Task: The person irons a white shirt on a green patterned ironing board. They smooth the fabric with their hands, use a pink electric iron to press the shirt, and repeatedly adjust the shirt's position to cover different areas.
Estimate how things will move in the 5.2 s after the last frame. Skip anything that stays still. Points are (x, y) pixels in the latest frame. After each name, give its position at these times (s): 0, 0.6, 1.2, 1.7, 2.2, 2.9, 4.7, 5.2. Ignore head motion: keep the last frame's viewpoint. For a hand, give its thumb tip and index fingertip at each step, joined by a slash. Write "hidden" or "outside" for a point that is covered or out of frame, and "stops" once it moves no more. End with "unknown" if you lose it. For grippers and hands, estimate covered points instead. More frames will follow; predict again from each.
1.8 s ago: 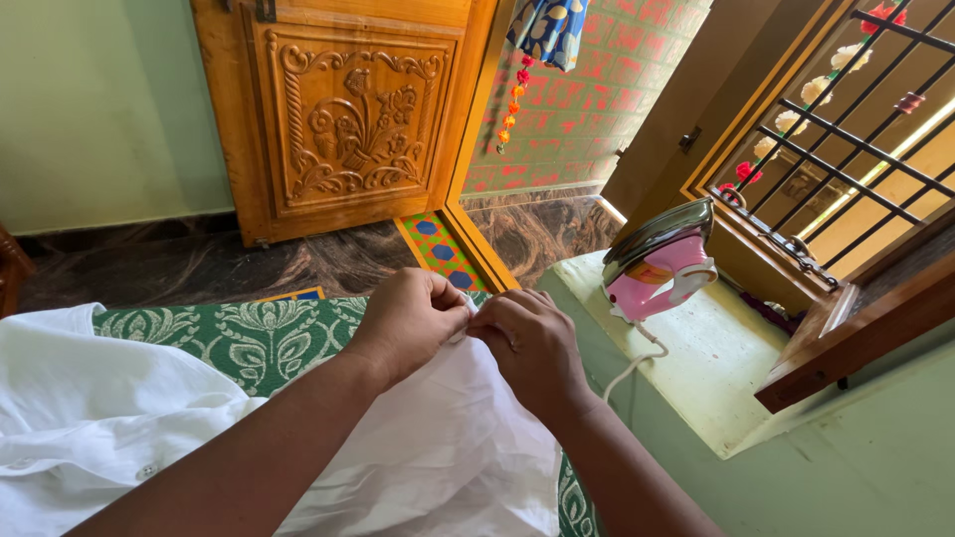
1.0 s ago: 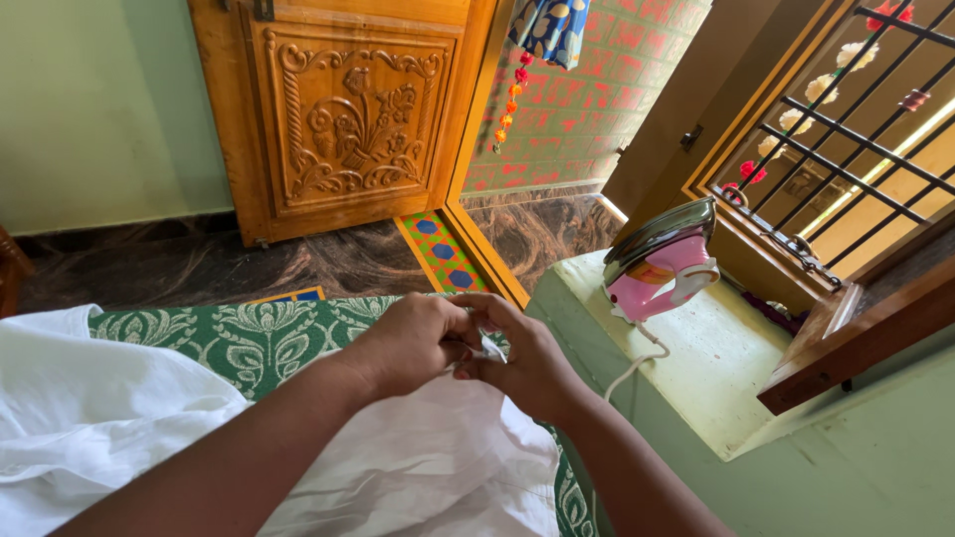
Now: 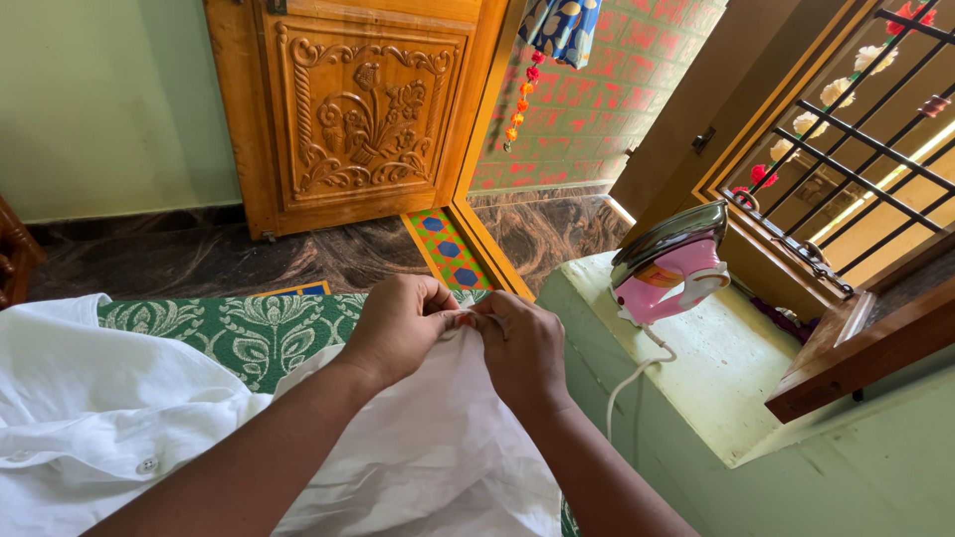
white shirt: (343, 447) (334, 420) (282, 415) (236, 442) (222, 449) (197, 337) (221, 132) (190, 149)
left hand: (460, 314)/(458, 316) (462, 297)/(464, 290) (254, 311)/(235, 293) outside outside/(1, 457) (65, 39)/(92, 42) unknown
right hand: (474, 311)/(479, 312) (471, 304)/(473, 295) (504, 206)/(505, 191) (290, 376)/(283, 358) (153, 374)/(152, 353) (169, 135)/(150, 97) (482, 13)/(490, 25) (433, 143)/(428, 143)

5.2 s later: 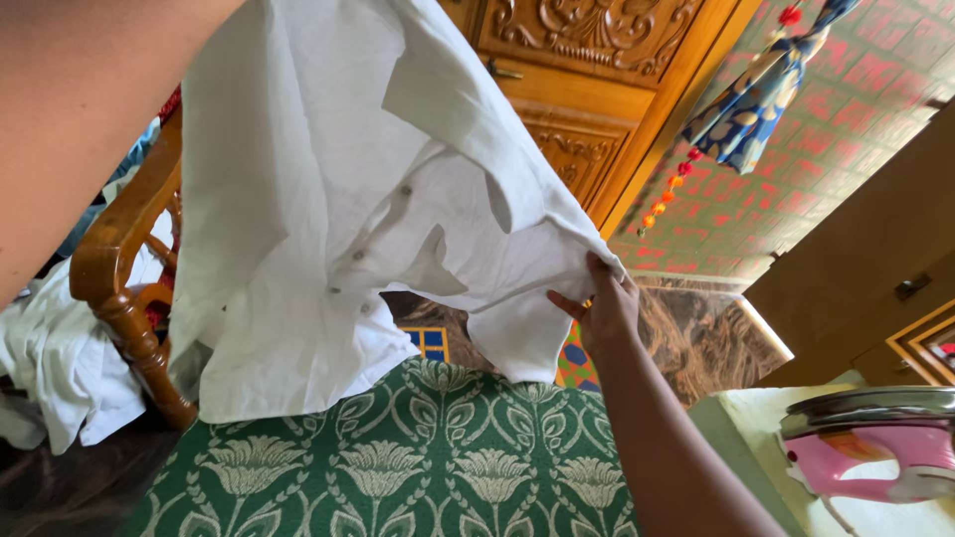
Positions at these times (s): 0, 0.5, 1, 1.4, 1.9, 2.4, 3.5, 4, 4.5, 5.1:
white shirt: (366, 216) (358, 229) (374, 325) (382, 287) (442, 91) (403, 287) (412, 443) (421, 443) (432, 461) (418, 465)
right hand: (594, 253)/(585, 249) (706, 207)/(697, 202) (630, 357)/(619, 335) (638, 279)/(628, 255) (751, 29)/(751, 37) (658, 358)/(657, 342) outside/(646, 530) outside outside/(463, 525) outside

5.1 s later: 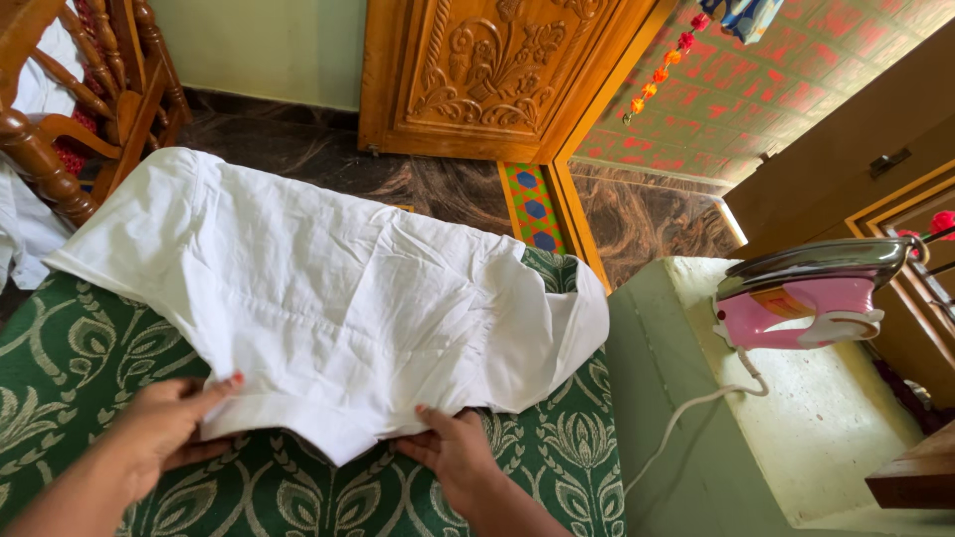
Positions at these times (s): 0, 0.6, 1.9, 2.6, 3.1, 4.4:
white shirt: (343, 306) (340, 295) (310, 308) (309, 302) (320, 330) (349, 310)
left hand: (226, 383)/(226, 402) (128, 282)/(107, 287) (417, 306)/(410, 260) (421, 301)/(417, 260) (420, 299)/(416, 261) (354, 296)/(354, 256)
right hand: (425, 408)/(434, 410) (537, 382)/(541, 379) (584, 308)/(602, 313) (559, 295)/(560, 276) (669, 339)/(675, 328) (452, 346)/(476, 306)

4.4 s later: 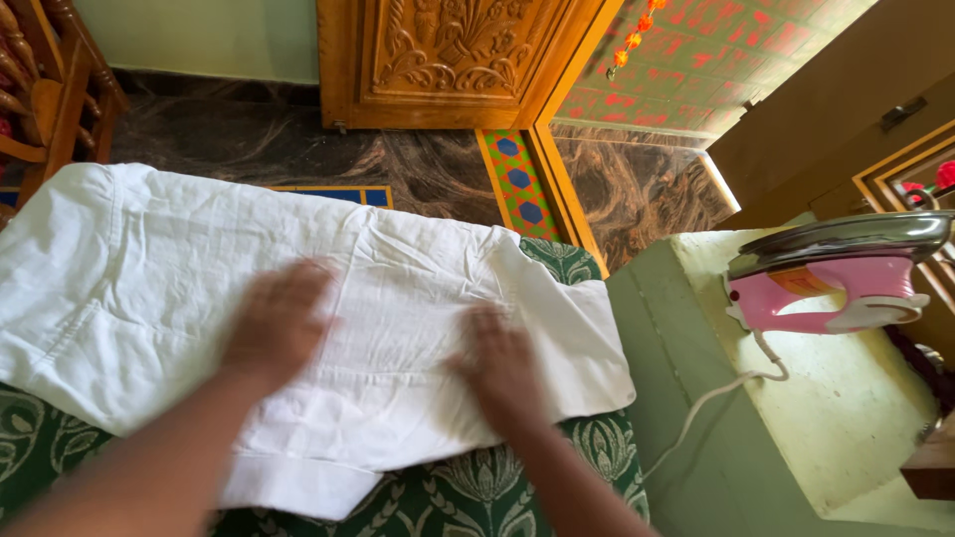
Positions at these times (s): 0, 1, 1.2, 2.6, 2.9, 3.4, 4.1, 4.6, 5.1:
white shirt: (328, 336) (302, 338) (313, 335) (277, 396) (280, 402) (273, 394) (221, 403) (323, 374) (378, 357)
left hand: (332, 319)/(328, 273) (143, 395)/(40, 387) (196, 425)/(129, 449) (195, 481)/(185, 508) (96, 369)/(109, 391) outside (344, 531)/(346, 439) (356, 500)/(361, 430) (343, 447)/(329, 382)
right hand: (449, 363)/(472, 314) (424, 451)/(423, 442) (427, 497)/(438, 474) outside/(385, 534) outside outside outside (476, 455)/(498, 408) (812, 308)/(872, 314)

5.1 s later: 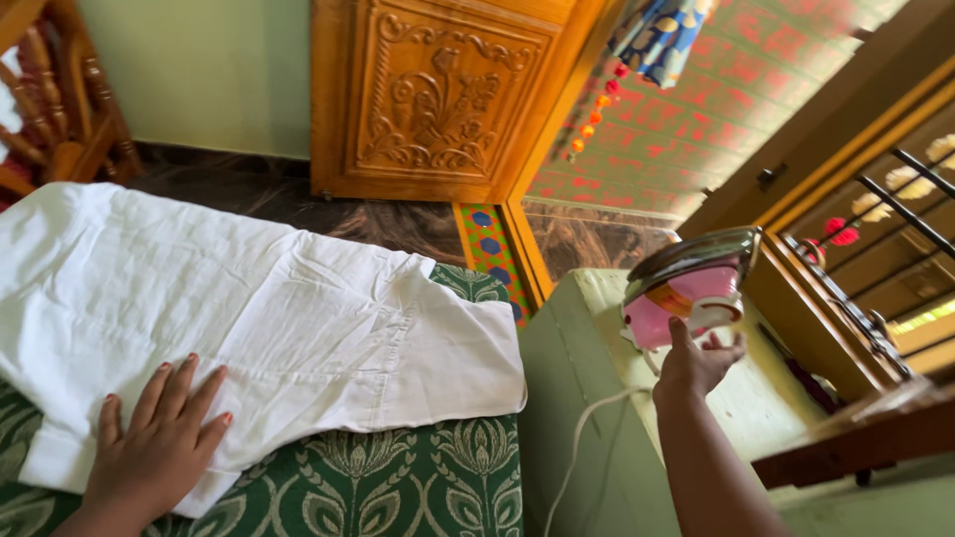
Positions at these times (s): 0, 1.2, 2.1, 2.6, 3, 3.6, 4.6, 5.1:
white shirt: (246, 328) (246, 328) (222, 327) (201, 318) (200, 324) (208, 331) (175, 318) (175, 318)
pink electric iron: (686, 291) (258, 489) (160, 530) (195, 502) (165, 481) (178, 512) (278, 478) (273, 449)
left hand: (226, 425)/(220, 366) (92, 445)/(102, 418) (121, 416)/(109, 442) (110, 414)/(94, 441) (56, 397)/(86, 396) (83, 376)/(79, 380) (88, 381)/(45, 347) (187, 392)/(164, 349)
right hand: (674, 319)/(729, 326) (228, 474)/(272, 440) (124, 526)/(167, 479) (177, 471)/(238, 438) (116, 451)/(187, 414) (137, 480)/(199, 446) (240, 427)/(291, 410) (245, 361)/(279, 407)

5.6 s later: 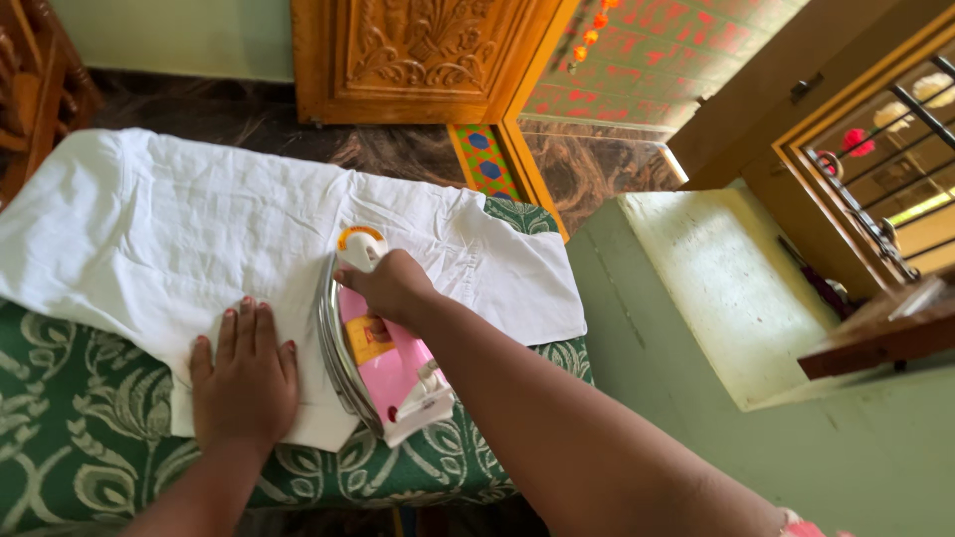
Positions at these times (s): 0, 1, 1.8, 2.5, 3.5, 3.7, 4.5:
pink electric iron: (378, 340) (381, 326) (421, 253) (383, 369) (428, 215) (419, 231) (360, 220)
left hand: (288, 347)/(260, 306) (303, 314)/(296, 265) (308, 317)/(303, 266) (292, 306)/(298, 254) (249, 239)/(245, 189) (247, 242)/(244, 193) (255, 244)/(249, 194)
right hand: (335, 272)/(365, 297) (372, 246)/(397, 280) (412, 189)/(427, 218) (372, 305)/(401, 322) (426, 159)/(439, 178) (417, 178)/(426, 195) (351, 169)/(365, 185)

